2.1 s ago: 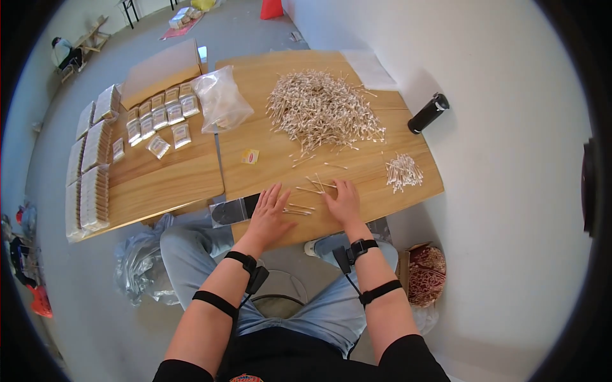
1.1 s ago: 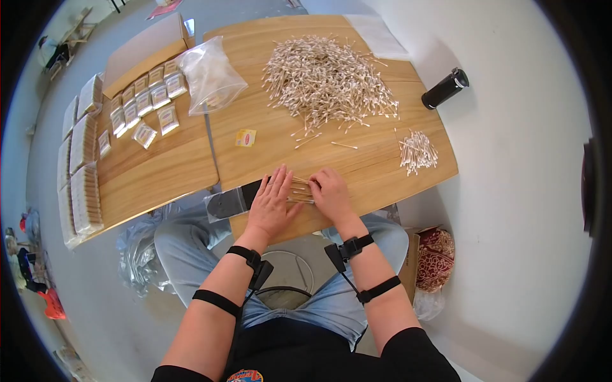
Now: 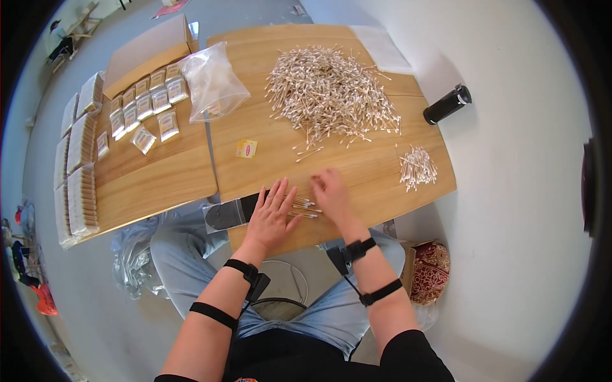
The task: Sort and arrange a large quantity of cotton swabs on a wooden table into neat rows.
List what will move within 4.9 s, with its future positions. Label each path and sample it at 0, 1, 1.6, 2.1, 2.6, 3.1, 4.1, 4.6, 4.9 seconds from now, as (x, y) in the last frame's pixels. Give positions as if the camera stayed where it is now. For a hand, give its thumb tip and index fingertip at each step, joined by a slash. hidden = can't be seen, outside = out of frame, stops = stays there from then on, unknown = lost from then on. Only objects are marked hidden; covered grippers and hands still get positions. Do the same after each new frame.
left hand: (302, 215)/(296, 187) (301, 214)/(294, 194) (300, 212)/(292, 188) (297, 210)/(292, 191) (294, 207)/(289, 192) (293, 207)/(287, 189) (287, 201)/(283, 182) (289, 203)/(285, 181) (297, 207)/(292, 182)
right hand: (317, 183)/(318, 175) (316, 149)/(323, 148) (320, 190)/(323, 186) (322, 170)/(328, 169) (321, 173)/(328, 175) (310, 165)/(315, 168) (319, 188)/(323, 187) (311, 188)/(313, 185) (314, 221)/(327, 193)

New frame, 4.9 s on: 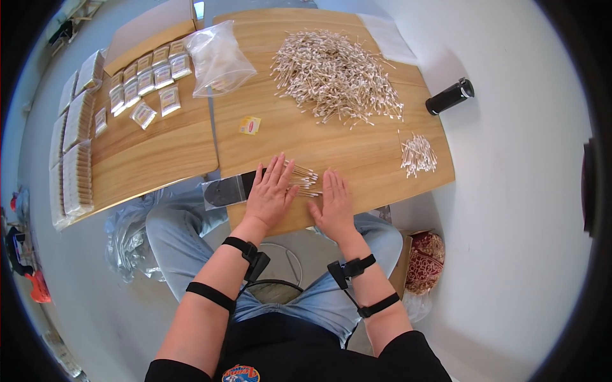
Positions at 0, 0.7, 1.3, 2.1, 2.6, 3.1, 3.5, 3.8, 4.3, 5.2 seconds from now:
right hand: (312, 202)/(327, 173) (301, 201)/(316, 174) (305, 201)/(325, 172) (295, 196)/(300, 169) (296, 201)/(302, 174) (298, 200)/(305, 173) (299, 203)/(305, 176) (298, 204)/(304, 178) (298, 194)/(305, 170) (290, 190)/(295, 164)

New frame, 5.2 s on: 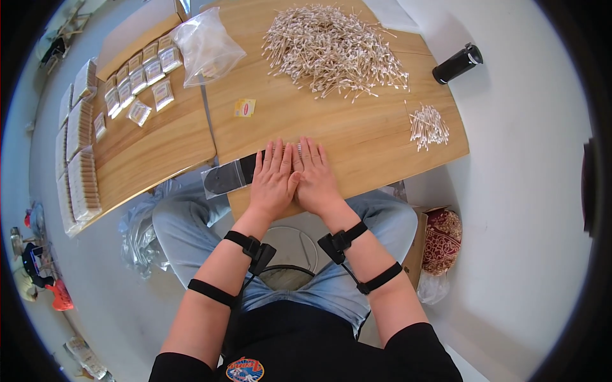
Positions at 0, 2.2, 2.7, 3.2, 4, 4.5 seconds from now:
small bunch of cotton swabs: hidden hidden hidden hidden (297, 141) (304, 125)
right hand: (294, 172)/(296, 145) (316, 167)/(310, 161) (315, 166)/(308, 156) (314, 164)/(308, 152) (309, 142)/(309, 136) (301, 178)/(304, 152)

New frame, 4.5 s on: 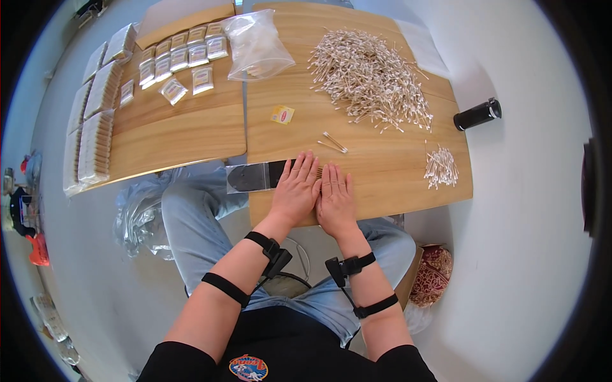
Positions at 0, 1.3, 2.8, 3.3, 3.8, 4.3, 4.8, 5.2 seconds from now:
bunch of cotton swabs: (318, 175) (272, 173) (253, 176) (256, 176) (258, 177) (260, 177) (260, 177) (254, 177)
small yellow label: (282, 115) (282, 115) (282, 115) (284, 117) (280, 165) (270, 177) (262, 177) (257, 176)
left hand: (319, 182)/(315, 159) (267, 179)/(261, 177) (237, 161)/(250, 145) unknown
right hand: (318, 192)/(326, 168) (285, 185)/(284, 158) (287, 147)/(296, 128) (290, 118)/(298, 112) (288, 160)/(292, 159) (282, 169)/(283, 168) (274, 166)/(277, 163) (274, 166)/(277, 163)

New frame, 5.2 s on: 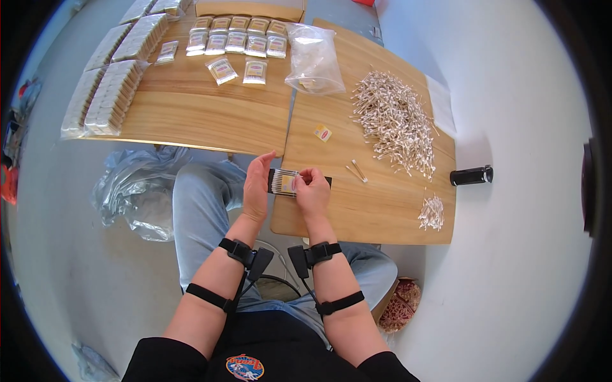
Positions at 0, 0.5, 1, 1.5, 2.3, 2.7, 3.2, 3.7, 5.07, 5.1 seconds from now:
small bunch of cotton swabs: (357, 172) (357, 172) (352, 169) (345, 188) (341, 192) (341, 194) (338, 189) (336, 190) (343, 192) (343, 192)
left hand: (255, 161)/(270, 153) (261, 164)/(274, 155) (280, 169)/(291, 162) (337, 189)/(338, 174) (332, 193)/(334, 179) (332, 196)/(335, 181) (329, 192)/(332, 179) (326, 190)/(330, 178) (333, 201)/(335, 187) (333, 200)/(336, 186)
right hand: (297, 176)/(300, 175) (295, 176)/(298, 175) (346, 176)/(362, 165) (342, 200)/(345, 186) (390, 151)/(392, 149) (396, 121)/(397, 124) (423, 202)/(423, 204) (404, 198)/(408, 196) (371, 182)/(376, 183) (371, 182)/(376, 184)

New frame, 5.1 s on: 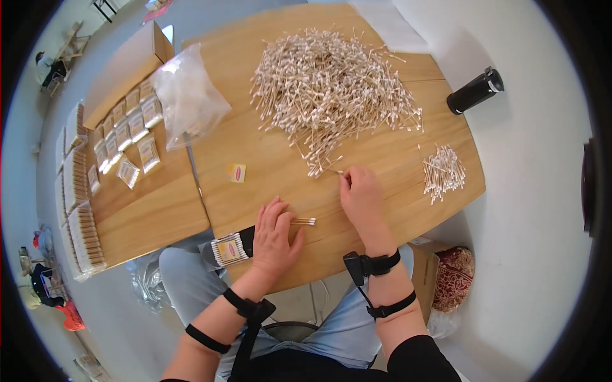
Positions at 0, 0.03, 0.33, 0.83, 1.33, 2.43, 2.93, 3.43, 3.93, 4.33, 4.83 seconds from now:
single cotton swab: (332, 170) (331, 170) (343, 178) (310, 195) (301, 214) stops
loose cluster of cotton swabs: (316, 165) (316, 165) (316, 165) (316, 165) (316, 165) (302, 179) stops
left hand: (299, 231)/(293, 217) (298, 231)/(291, 217) (284, 219)/(286, 204) (283, 209)/(286, 192) (279, 206)/(286, 195) (290, 199)/(287, 189) (282, 191)/(279, 189) (287, 203)/(284, 197) (289, 204)/(285, 196) (284, 187)/(279, 177) (296, 189)/(288, 177)
right hand: (342, 180)/(348, 179) (343, 179)/(349, 179) (364, 185)/(368, 185) (330, 202)/(330, 199) (331, 198)/(332, 194) (318, 204)/(320, 200) (322, 197)/(325, 193) (321, 202)/(324, 200) (327, 196)/(330, 195) (330, 186)/(329, 174) (330, 191)/(331, 188)

